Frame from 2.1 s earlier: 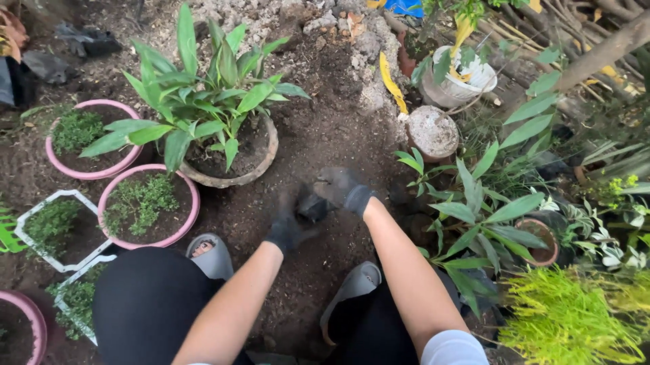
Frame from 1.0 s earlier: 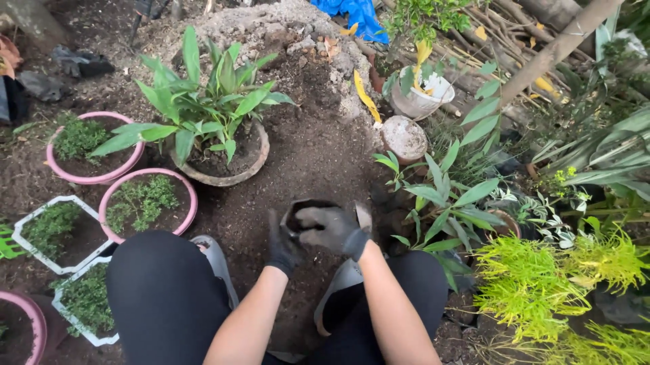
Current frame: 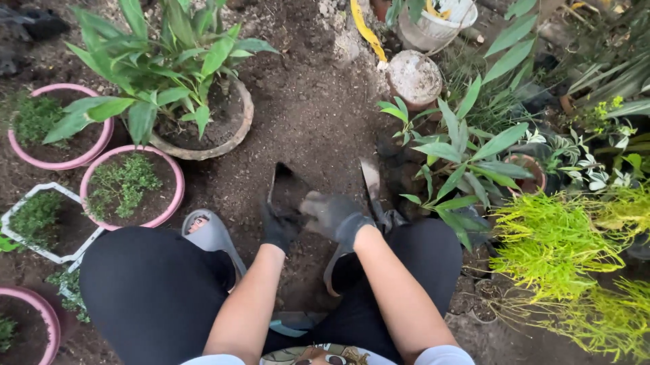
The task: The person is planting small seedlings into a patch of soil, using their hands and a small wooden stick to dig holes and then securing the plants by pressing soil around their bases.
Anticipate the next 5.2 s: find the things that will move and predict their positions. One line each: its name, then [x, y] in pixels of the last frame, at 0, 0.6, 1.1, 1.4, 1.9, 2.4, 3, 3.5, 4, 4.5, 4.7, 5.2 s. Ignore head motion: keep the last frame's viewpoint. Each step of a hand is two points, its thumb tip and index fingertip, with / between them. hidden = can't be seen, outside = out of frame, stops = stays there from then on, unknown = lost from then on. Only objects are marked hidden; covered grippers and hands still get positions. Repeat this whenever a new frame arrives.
small black plastic grow bag: [288, 195] [293, 200] [292, 199] [294, 194] [294, 190] [295, 198] [293, 194] [287, 192] [292, 192] [272, 194] [275, 197] [286, 196]
left hand: [262, 189]/[283, 192] [256, 218]/[275, 207] [273, 207]/[282, 200] [261, 201]/[277, 193] [258, 185]/[277, 180] [265, 192]/[287, 192] [265, 190]/[282, 189] [264, 185]/[274, 193] [261, 188]/[280, 185] [253, 198]/[263, 186] [255, 200]/[265, 190] [257, 195]/[271, 188]
right hand: [305, 225]/[304, 211] [312, 171]/[316, 168] [304, 173]/[316, 152] [309, 164]/[312, 160] [330, 140]/[332, 130] [299, 183]/[302, 158] [290, 199]/[292, 171] [293, 190]/[288, 186] [301, 176]/[302, 157] [325, 180]/[335, 169] [325, 172]/[322, 178] [298, 172]/[301, 158]

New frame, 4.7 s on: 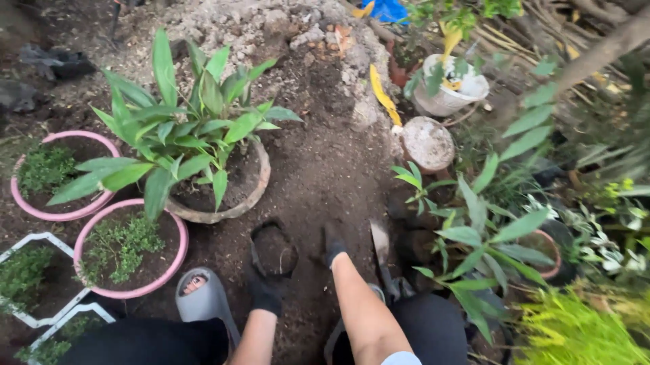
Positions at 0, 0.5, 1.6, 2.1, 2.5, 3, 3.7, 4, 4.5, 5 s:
small black plastic grow bag: [273, 249] [284, 249] [285, 253] [284, 245] [272, 244] [266, 246] [269, 249] [278, 245] [285, 243] [286, 241]
left hand: [252, 254]/[263, 242] [254, 247]/[269, 239] [253, 248]/[275, 243] [257, 242]/[279, 233] [253, 243]/[268, 230] [271, 265]/[248, 242] [240, 257]/[253, 243] [241, 249]/[254, 244] [248, 243]/[267, 250] [251, 237]/[269, 249]
right hand: [326, 222]/[321, 226] [298, 218]/[301, 203] [278, 275]/[262, 249] [308, 231]/[316, 233] [319, 204]/[323, 199] [312, 222]/[318, 233] [333, 198]/[312, 194] [315, 189]/[303, 195] [294, 235]/[290, 217] [306, 255]/[306, 227]

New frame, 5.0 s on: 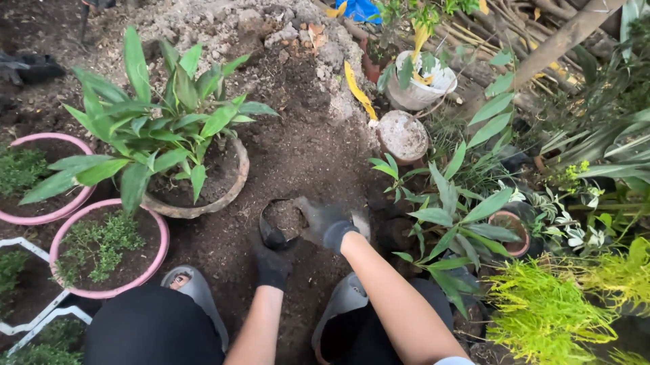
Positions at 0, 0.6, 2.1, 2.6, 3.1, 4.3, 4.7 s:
small black plastic grow bag: [282, 223] [280, 221] [296, 214] [331, 160] [315, 169] [296, 201] [291, 199]
left hand: [249, 221]/[267, 232] [249, 223]/[266, 225] [265, 211]/[279, 208] [290, 186]/[276, 173] [293, 210]/[293, 206] [285, 193]/[280, 201] [274, 197]/[269, 200]
right hand: [301, 234]/[300, 209] [305, 223]/[293, 211] [320, 214]/[310, 189] [348, 181]/[349, 164] [339, 179]/[342, 168] [311, 201]/[313, 198] [310, 199]/[311, 197]

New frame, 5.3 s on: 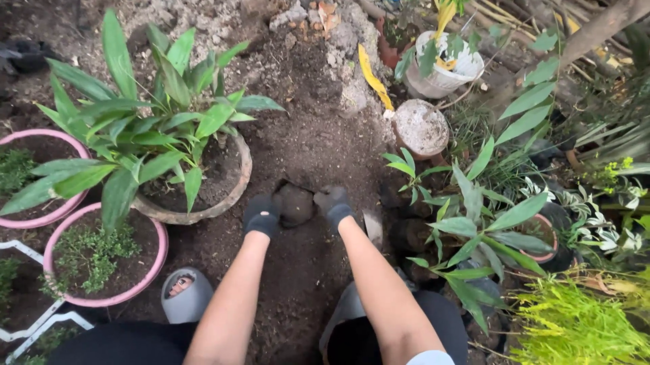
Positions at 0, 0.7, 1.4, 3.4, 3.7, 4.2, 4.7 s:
left hand: [276, 209]/[269, 208] [288, 201]/[272, 202] [290, 194]/[283, 190] [255, 181]/[280, 184] [260, 182]/[280, 184] [293, 194]/[274, 191] [285, 210]/[279, 205]
right hand: [318, 199]/[318, 199] [313, 199]/[323, 195] [309, 195]/[313, 185] [314, 194]/[305, 180] [304, 199]/[308, 178] [313, 199]/[324, 197] [308, 202]/[311, 204]

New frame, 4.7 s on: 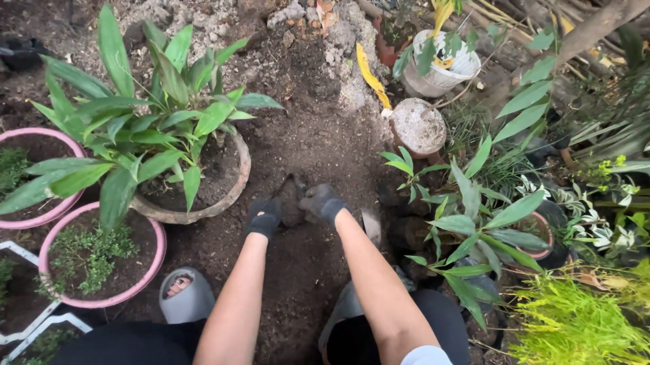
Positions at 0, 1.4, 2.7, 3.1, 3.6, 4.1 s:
small black plastic grow bag: [291, 201] [291, 196] [288, 218] stops
left hand: [281, 209]/[274, 204] [301, 218]/[291, 211] [224, 201]/[220, 196] [156, 207]/[156, 209] [147, 190]/[142, 186] [163, 181]/[162, 176]
right hand: [303, 201]/[306, 203] [290, 223]/[304, 205] [290, 246]/[287, 232] [295, 259]/[302, 245] [294, 253]/[297, 245] [294, 260]/[298, 253]

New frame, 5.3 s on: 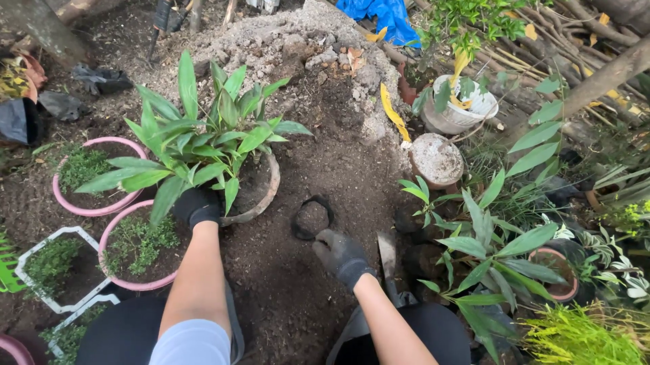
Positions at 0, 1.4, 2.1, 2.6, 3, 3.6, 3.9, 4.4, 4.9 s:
green seedling with woody stem and roots: [171, 179] [321, 171] [346, 179] [348, 178] [349, 175] [354, 175] [352, 174] [375, 169] [347, 169]
left hand: [203, 189]/[202, 193] [322, 218]/[326, 208] [328, 217]/[338, 204] [351, 235]/[345, 217] [340, 210]/[335, 209] [351, 217]/[340, 209] [350, 212]/[343, 208] [334, 200]/[331, 199] [299, 197]/[296, 193]
right hand: [316, 247]/[318, 242] [344, 228]/[344, 220] [338, 232]/[343, 226] [338, 229]/[343, 221] [340, 227]/[345, 221] [341, 229]/[347, 222] [342, 228]/[348, 219] [352, 222]/[356, 219] [337, 226]/[343, 225]

